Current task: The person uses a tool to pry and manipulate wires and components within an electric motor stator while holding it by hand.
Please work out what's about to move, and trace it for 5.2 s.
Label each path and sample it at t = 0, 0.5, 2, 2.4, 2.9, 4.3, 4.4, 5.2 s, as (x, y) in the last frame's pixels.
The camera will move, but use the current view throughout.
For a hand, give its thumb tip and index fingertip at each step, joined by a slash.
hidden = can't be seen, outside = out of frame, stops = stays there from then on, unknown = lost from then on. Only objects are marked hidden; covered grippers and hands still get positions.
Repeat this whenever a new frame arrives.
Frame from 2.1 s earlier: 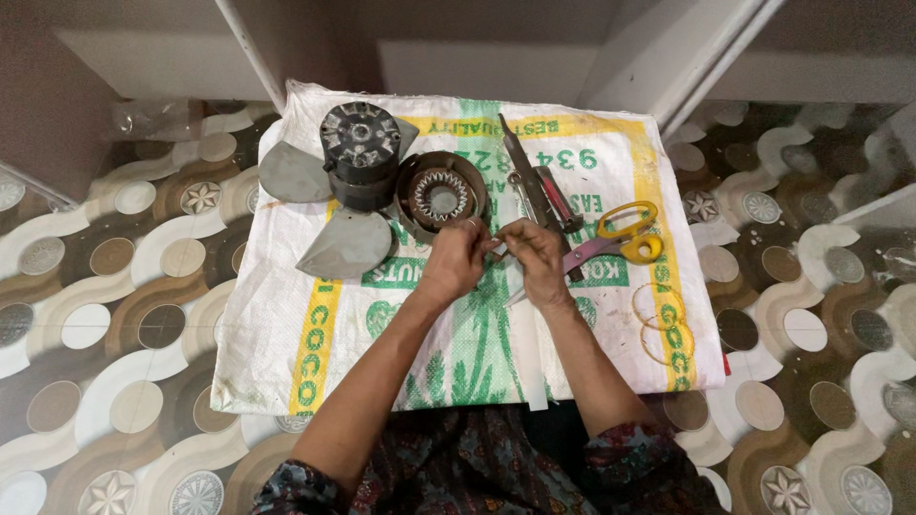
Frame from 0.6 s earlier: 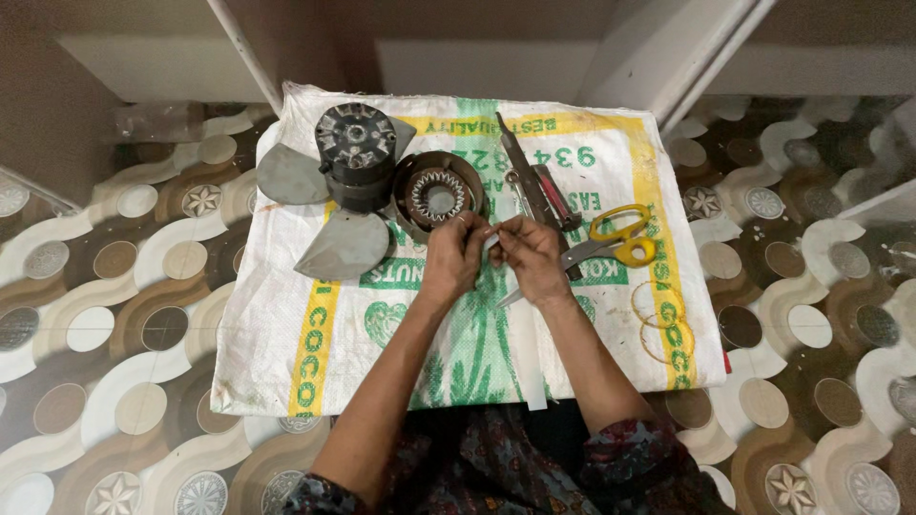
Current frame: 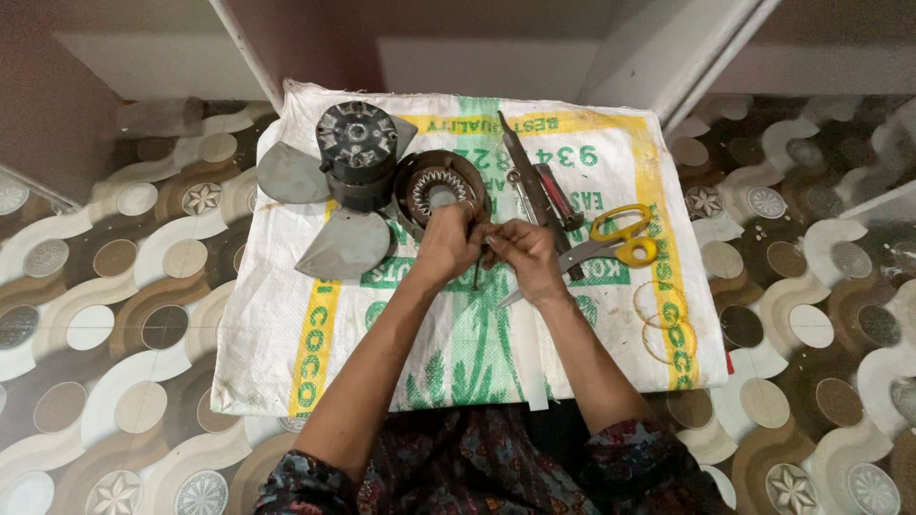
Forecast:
yellow-handled scissors: (595, 248) (595, 248) (595, 248) (595, 248) (595, 248) (595, 248) (595, 248) (574, 248)
thin metal rod: (477, 275) (477, 275) hidden hidden hidden (480, 226) (472, 220) (472, 220)
left hand: (482, 227)/(478, 226) (487, 229)/(479, 228) (493, 231)/(485, 218) (497, 225)/(488, 222) (492, 215)/(483, 222) (473, 260)/(481, 250) (473, 261)/(479, 248) (472, 295)/(471, 266)
right hand: (491, 240)/(487, 237) (493, 239)/(487, 238) (502, 240)/(494, 238) (499, 236)/(495, 239) (497, 231)/(495, 234) (487, 213)/(500, 202) (495, 247)/(502, 236) (506, 252)/(497, 251)

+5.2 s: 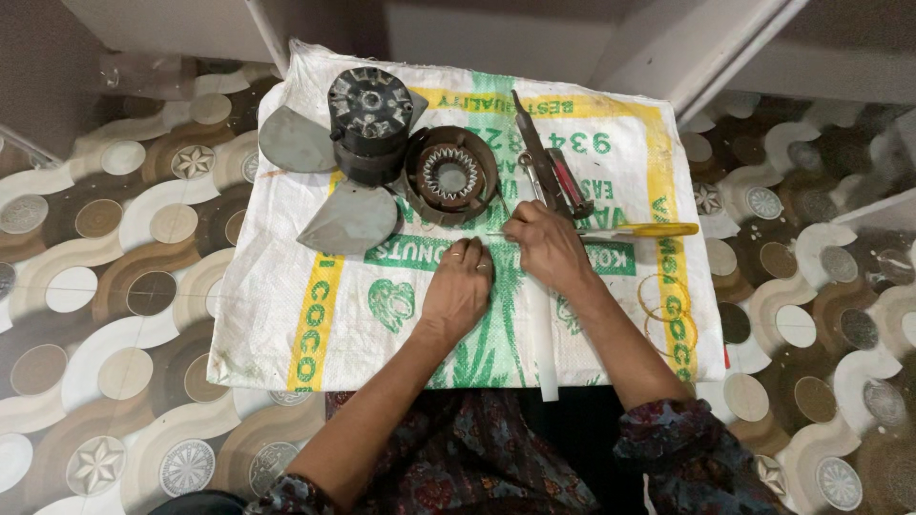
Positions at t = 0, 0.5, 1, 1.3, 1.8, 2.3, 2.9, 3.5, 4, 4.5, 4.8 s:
left hand: (481, 277)/(482, 247) (480, 277)/(486, 240) (485, 276)/(485, 244) (483, 277)/(485, 254) (486, 274)/(488, 251) (484, 277)/(485, 263) (489, 275)/(485, 265) (497, 269)/(487, 246) stops

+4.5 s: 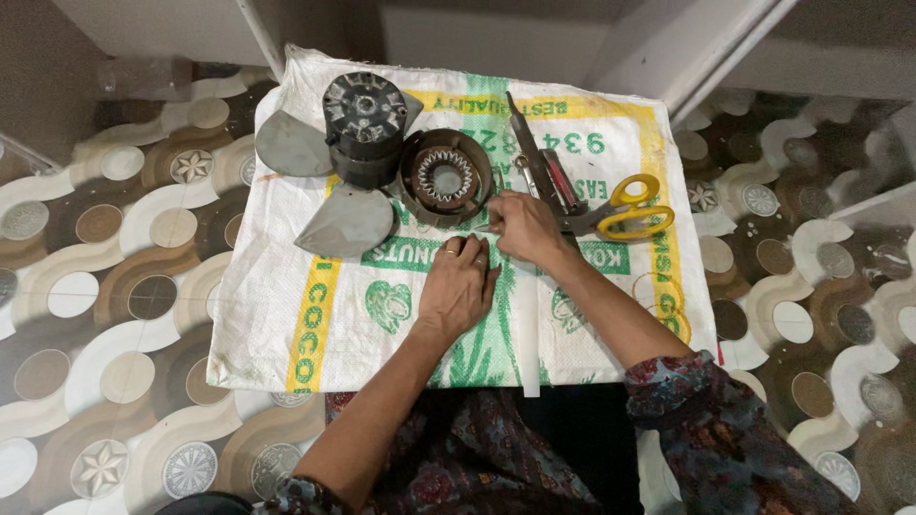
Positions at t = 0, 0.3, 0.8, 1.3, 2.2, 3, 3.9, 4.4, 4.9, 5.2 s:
yellow-handled scissors: (587, 220) (596, 234) (595, 214) (604, 210) (602, 215) (605, 205) (598, 250) (631, 256) stops
small piece of white insulation paper: hidden hidden hidden hidden hidden hidden hidden (486, 245) (479, 244) (488, 224)
left hand: (496, 269)/(480, 244) (496, 270)/(480, 248) (492, 269)/(478, 249) (493, 267)/(481, 227) (491, 266)/(479, 226) (495, 271)/(493, 242) (496, 271)/(490, 246) (484, 274)/(481, 254) (485, 245)/(481, 229) (490, 225)/(489, 218)
right hand: (498, 228)/(502, 225) (505, 229)/(498, 222) (511, 227)/(507, 226) (520, 228)/(508, 227) (522, 233)/(516, 235) (513, 235)/(517, 230) (503, 226)/(511, 224) (511, 247)/(484, 232) (496, 249)/(490, 248) (490, 228)/(488, 221)

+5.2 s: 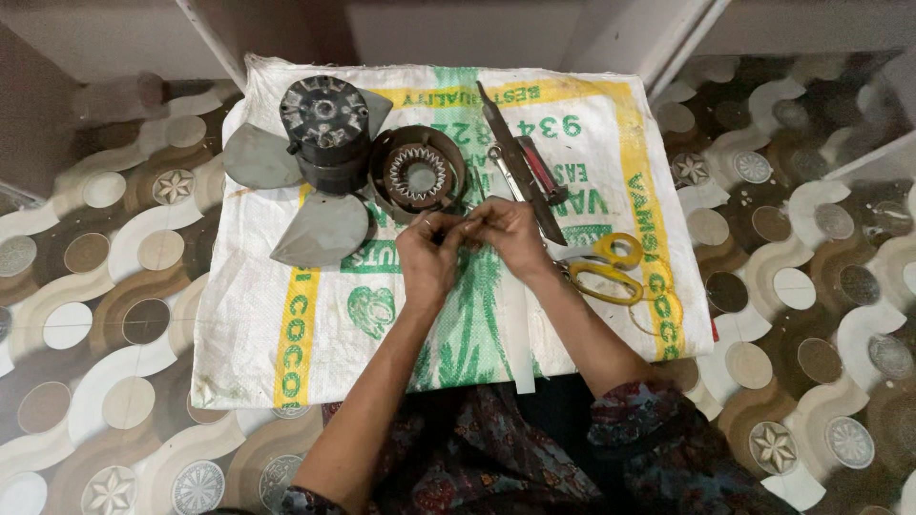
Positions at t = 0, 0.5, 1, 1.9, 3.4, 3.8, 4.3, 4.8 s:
small piece of white insulation paper: (464, 226) (464, 224) (462, 224) (463, 206) (472, 221) (471, 209) (459, 179) (464, 186)
left hand: (466, 228)/(464, 220) (464, 232)/(462, 220) (458, 210)/(456, 209) (459, 195)/(452, 195) (469, 210)/(454, 200) (468, 193)/(455, 177) (455, 158)/(453, 174) (467, 169)/(463, 173)
right hand: (468, 230)/(465, 223) (468, 230)/(469, 222) (469, 213)/(468, 210) (468, 196)/(466, 199) (472, 207)/(473, 204) (467, 194)/(471, 200) (463, 174)/(461, 178) (471, 187)/(469, 182)

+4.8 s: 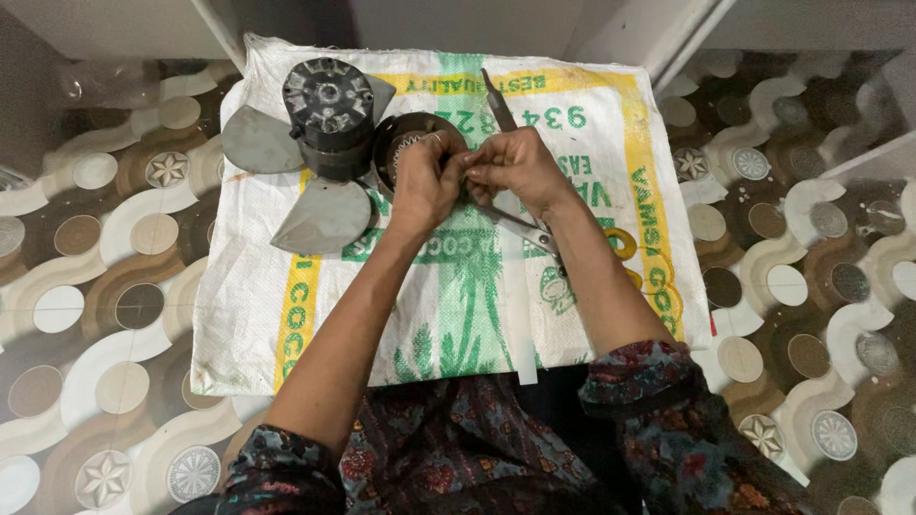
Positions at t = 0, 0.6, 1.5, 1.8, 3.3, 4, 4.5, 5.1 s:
yellow-handled scissors: (601, 246) (601, 246) (601, 246) (601, 246) (580, 222) (565, 207) stops
small piece of white insulation paper: (464, 172) (463, 192) (462, 219) (459, 196) hidden hidden hidden hidden
left hand: (467, 154)/(463, 158) (460, 213)/(455, 215) (455, 206)/(458, 195) (449, 185)/(452, 164) (458, 258)/(462, 228) (465, 258)/(461, 247) stops
right hand: (470, 173)/(468, 168) (469, 228)/(471, 227) (469, 215)/(470, 212) (460, 195)/(465, 194) (525, 221)/(499, 207) (490, 222)/(496, 219) (495, 211)/(496, 211) (493, 218)/(500, 218)

